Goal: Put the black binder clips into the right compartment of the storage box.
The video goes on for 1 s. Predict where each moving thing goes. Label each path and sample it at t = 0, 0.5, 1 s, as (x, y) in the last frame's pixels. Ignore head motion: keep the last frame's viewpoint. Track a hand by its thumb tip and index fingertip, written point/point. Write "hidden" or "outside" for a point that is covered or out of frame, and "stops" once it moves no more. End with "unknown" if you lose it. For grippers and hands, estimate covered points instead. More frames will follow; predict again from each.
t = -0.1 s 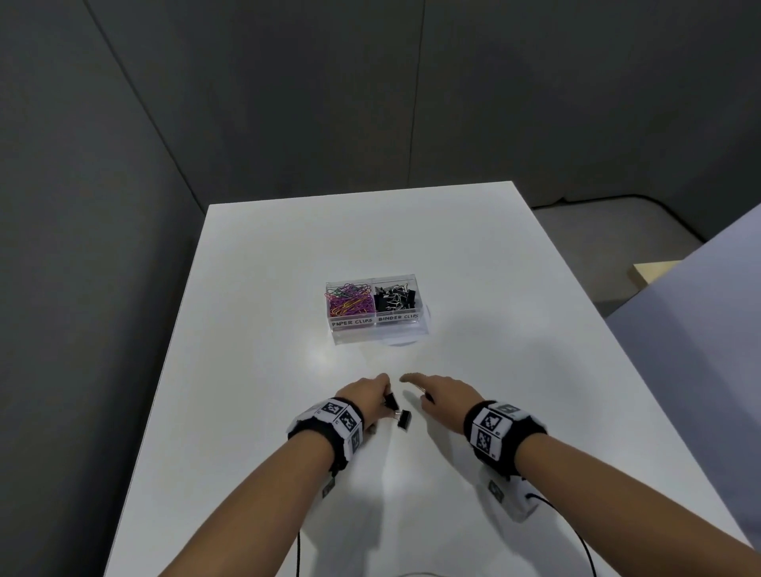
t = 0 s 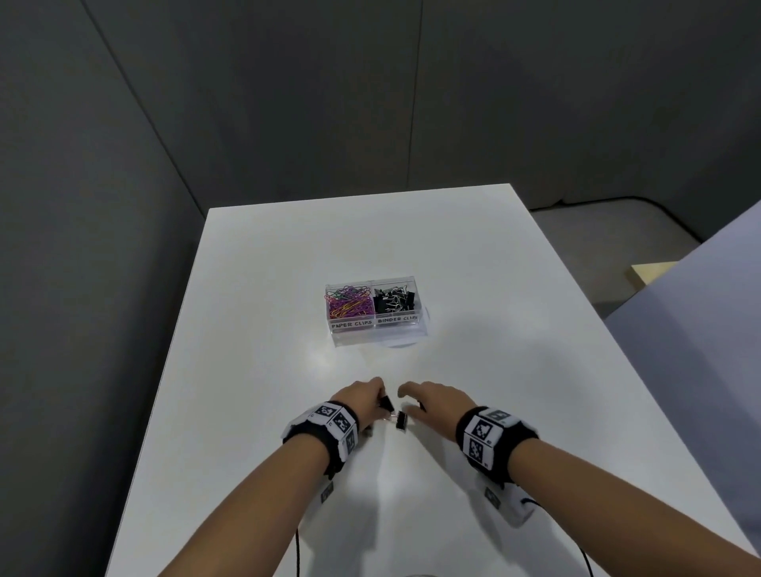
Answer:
black binder clip: (386, 404) (368, 393) (366, 381)
black binder clip: (401, 420) (381, 413) (423, 295)
left hand: (387, 409)/(380, 396) (371, 400)/(361, 391) (364, 382)/(360, 377)
right hand: (406, 401)/(400, 388) (381, 417)/(388, 402) (424, 299)/(421, 289)

